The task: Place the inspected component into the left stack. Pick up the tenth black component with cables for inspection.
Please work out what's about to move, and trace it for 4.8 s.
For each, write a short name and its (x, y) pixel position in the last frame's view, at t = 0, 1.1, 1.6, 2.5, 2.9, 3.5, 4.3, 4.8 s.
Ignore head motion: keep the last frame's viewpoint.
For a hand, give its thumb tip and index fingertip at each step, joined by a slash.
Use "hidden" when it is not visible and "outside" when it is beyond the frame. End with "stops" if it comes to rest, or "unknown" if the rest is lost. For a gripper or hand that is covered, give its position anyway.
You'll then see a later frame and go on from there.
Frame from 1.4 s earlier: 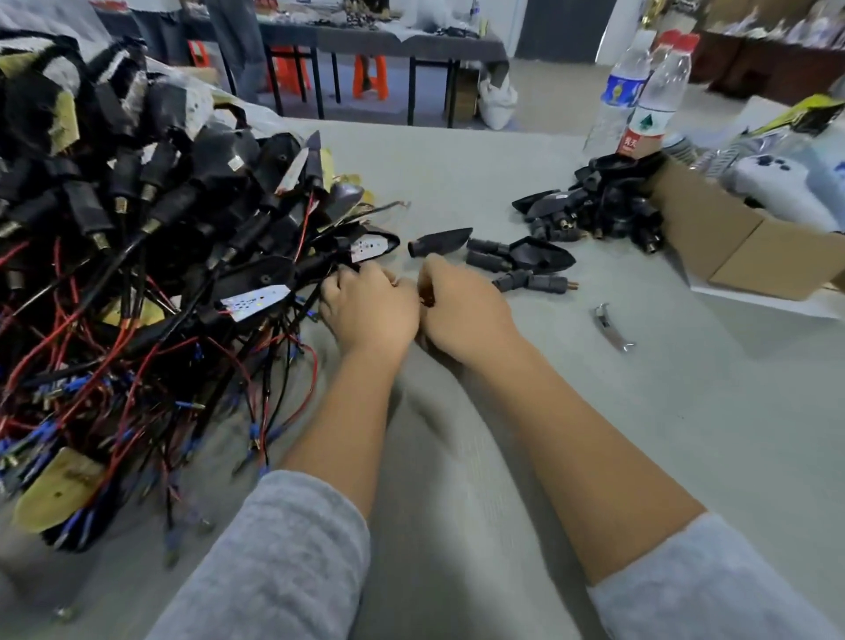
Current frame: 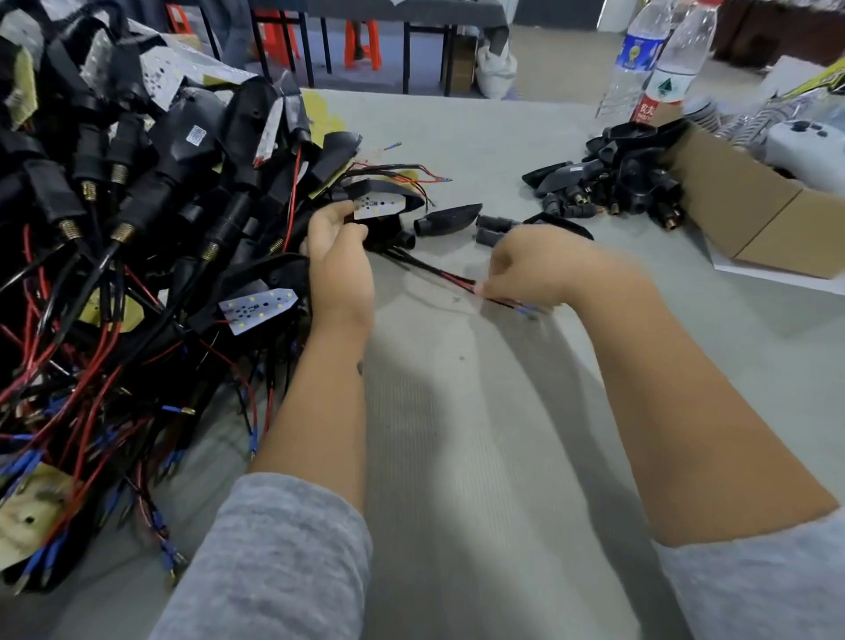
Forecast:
LED board with red and black cable: hidden hidden hidden (509, 215) (501, 260) (406, 320) (435, 258) (535, 228)
heap of black lamps with cables: (152, 264) (154, 268) (164, 267) (166, 260) (157, 256) (143, 259) (128, 264) (144, 262)
left hand: (356, 233)/(356, 205) (366, 253)/(370, 260) (354, 235)/(348, 243) (348, 234)/(347, 219) (333, 194)/(306, 206) (335, 238)/(324, 214) (310, 202)/(294, 208) (352, 250)/(338, 228)
right hand: (481, 286)/(503, 293) (414, 264)/(406, 246) (436, 271)/(439, 280) (506, 208)/(504, 218) (493, 253)/(492, 266) (397, 314)/(404, 302) (427, 247)/(428, 263) (529, 209)/(555, 224)

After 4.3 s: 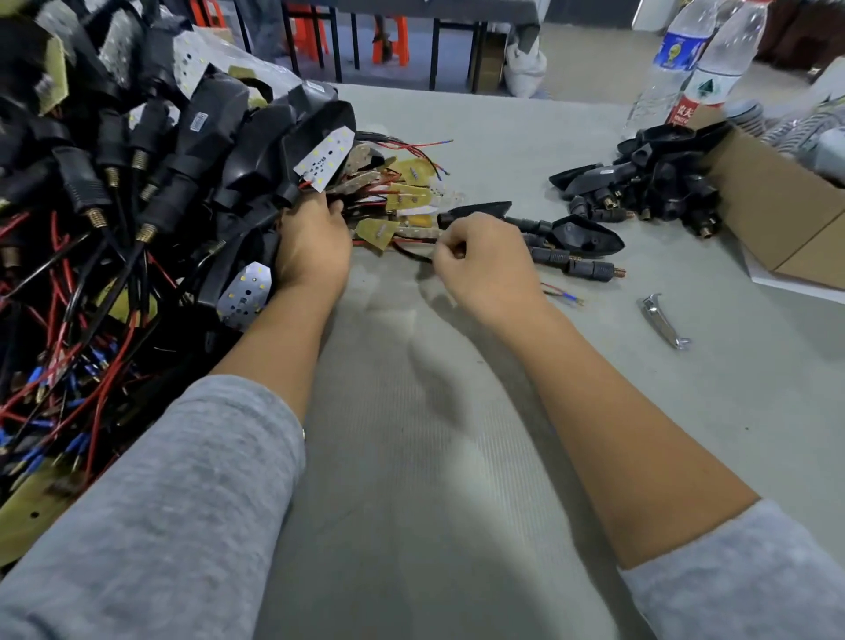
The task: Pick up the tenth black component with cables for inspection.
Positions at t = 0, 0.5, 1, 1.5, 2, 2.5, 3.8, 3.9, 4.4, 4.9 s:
LED board with red and black cable: (456, 257) (562, 230) (573, 289) (578, 284) (601, 261) (640, 255) (609, 260) (615, 262) (569, 304) (607, 264)
black pointed lamp housing: (586, 236) (586, 236) (586, 236) (586, 236) (586, 236) (586, 236) (570, 234) (578, 228) (543, 296) (507, 241)
heap of black lamps with cables: (152, 251) (167, 250) (185, 239) (249, 252) stops
left hand: (332, 196)/(315, 201) (371, 246)/(359, 223) (414, 201)/(413, 220) (499, 222)/(496, 254) (573, 275)/(578, 275) (534, 259)/(510, 300) (496, 272)/(521, 277) (496, 268)/(522, 273) (526, 281)/(531, 287) (478, 244)/(491, 261)
right hand: (448, 246)/(448, 262) (557, 210)/(584, 227) (567, 247)/(550, 244) (580, 232)/(571, 230) (627, 210)/(612, 223) (697, 223)/(678, 225) (613, 218)/(577, 233) (635, 206)/(590, 222) (578, 240)/(544, 276) (618, 216)/(592, 199)

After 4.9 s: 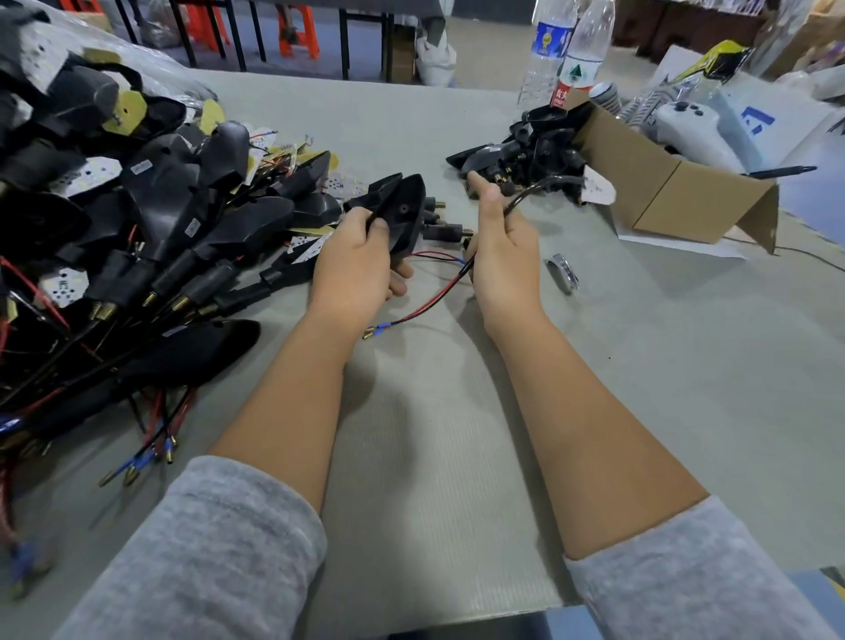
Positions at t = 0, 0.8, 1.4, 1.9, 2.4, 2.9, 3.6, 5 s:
LED board with red and black cable: (488, 231) (485, 200) (495, 187) (513, 198) (512, 195) (511, 206) (506, 212) (425, 212)
black pointed lamp housing: (400, 218) (367, 198) (393, 205) (401, 201) (425, 212) (421, 205) (427, 223) (423, 212)
left hand: (373, 222)/(387, 237) (344, 203)/(359, 225) (366, 208)/(379, 223) (387, 230)/(395, 209) (397, 228)/(395, 204) (391, 213)/(388, 190) (413, 213)/(421, 202) (383, 200)/(405, 192)
right hand: (489, 186)/(469, 173) (424, 237)/(424, 239) (443, 222)/(441, 214) (459, 228)/(458, 220) (457, 219)/(457, 213) (454, 224)/(451, 217) (447, 224)/(448, 212) (457, 207)/(446, 210)

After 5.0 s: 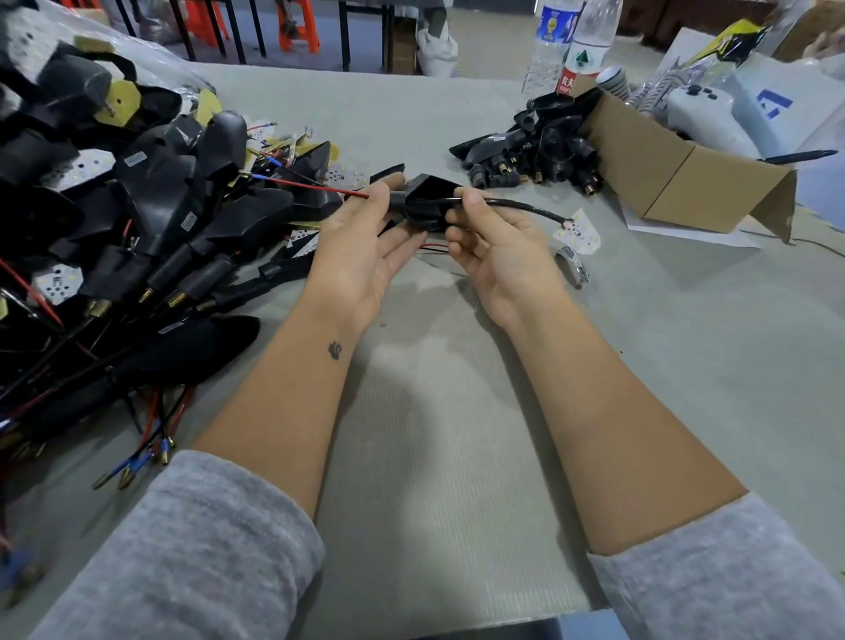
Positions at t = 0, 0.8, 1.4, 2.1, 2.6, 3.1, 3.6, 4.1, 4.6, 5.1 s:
LED board with red and black cable: (429, 202) (325, 194) (330, 196) (344, 194) (369, 179) (434, 183) (409, 222) (408, 259) (381, 327) (380, 355)
black pointed lamp housing: (426, 201) (391, 187) (399, 195) (434, 224) (423, 277) (443, 323) (471, 338) (473, 367) (416, 426) (398, 438)
left hand: (385, 190)/(408, 181) (330, 178)/(359, 172) (358, 184)/(372, 179) (391, 200)/(413, 200) (406, 207)/(431, 225) (461, 243)/(432, 275) (308, 179)/(348, 172) (326, 190)/(349, 190) (408, 206)/(428, 222) (428, 227)/(451, 246)
right hand: (462, 197)/(451, 199) (491, 213)/(482, 207) (488, 216)/(479, 206) (444, 224)/(450, 217) (481, 187)/(448, 209) (447, 210)/(435, 222) (422, 237)/(420, 257) (417, 271)/(431, 285) (432, 217)/(426, 235) (449, 208)/(439, 210)

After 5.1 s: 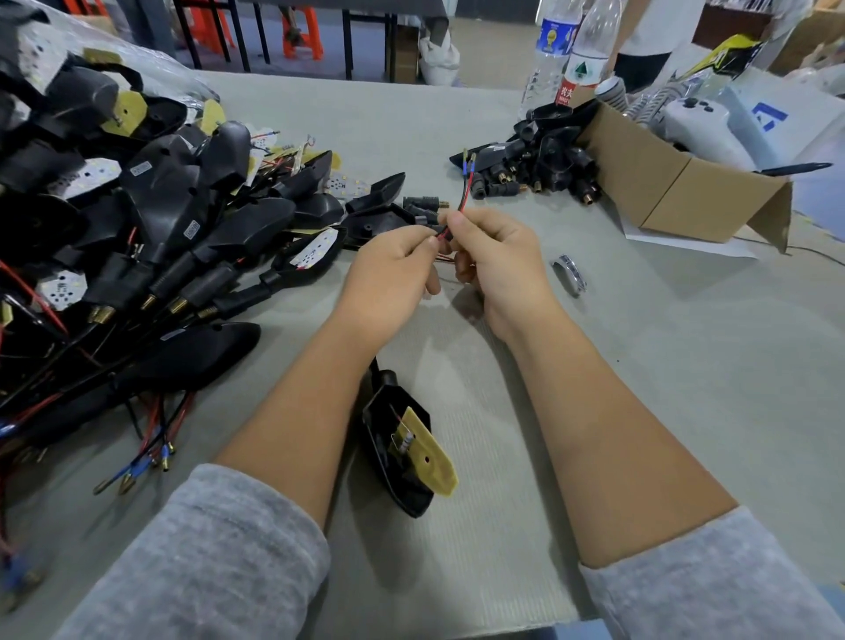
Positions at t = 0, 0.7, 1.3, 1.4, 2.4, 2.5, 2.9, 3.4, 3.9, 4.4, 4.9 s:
left hand: (429, 237)/(451, 255) (392, 241)/(411, 232) (424, 223)/(430, 223) (420, 224)/(432, 215) (424, 250)/(443, 240) (416, 252)/(442, 242) (426, 263)/(457, 253) (422, 231)/(433, 223) (430, 230)/(426, 239) (405, 227)/(405, 228) (405, 222)/(403, 224)
right hand: (449, 218)/(439, 220) (500, 230)/(478, 210) (505, 256)/(492, 233) (497, 249)/(487, 243) (489, 199)/(490, 217) (499, 193)/(492, 217) (494, 183)/(470, 213) (506, 185)/(480, 210) (494, 188)/(467, 211) (496, 194)/(470, 197) (493, 190)/(470, 199)

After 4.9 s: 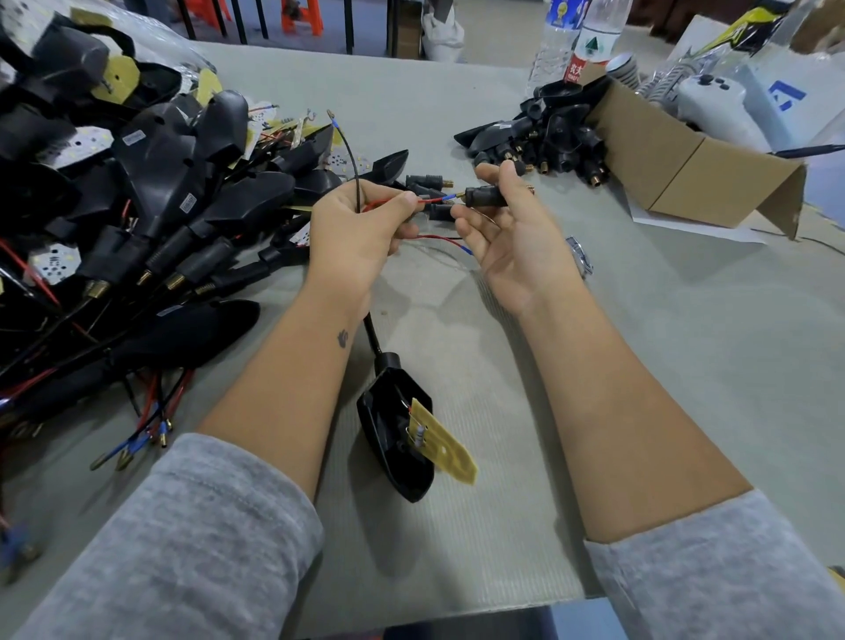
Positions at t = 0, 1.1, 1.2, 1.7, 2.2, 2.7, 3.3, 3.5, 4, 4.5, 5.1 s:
LED board with red and black cable: (371, 330) (372, 330) (377, 324) (375, 324) (375, 327) (378, 329) (384, 338) (384, 336) (386, 322) (427, 324) (463, 332)
black stem with brass thread: (490, 197) (479, 202) (480, 198) (489, 190) (488, 200) (467, 208) (466, 203) (461, 206) (460, 214) (474, 209) (480, 206)
left hand: (408, 199)/(406, 201) (407, 197)/(403, 199) (405, 185)/(400, 188) (425, 200)/(422, 203) (420, 202)/(425, 205) (429, 210)/(429, 214) (431, 210)/(434, 224) (417, 211)/(433, 207) (400, 181)/(408, 175) (365, 179)/(377, 174) (433, 207)/(436, 209)
right hand: (499, 166)/(475, 176) (482, 167)/(458, 172) (488, 163)/(457, 173) (500, 166)/(470, 178) (482, 178)/(471, 196) (459, 184)/(447, 205) (452, 192)/(446, 192) (452, 197)/(450, 189) (478, 189)/(449, 189) (501, 189)/(460, 195) (512, 186)/(472, 193)

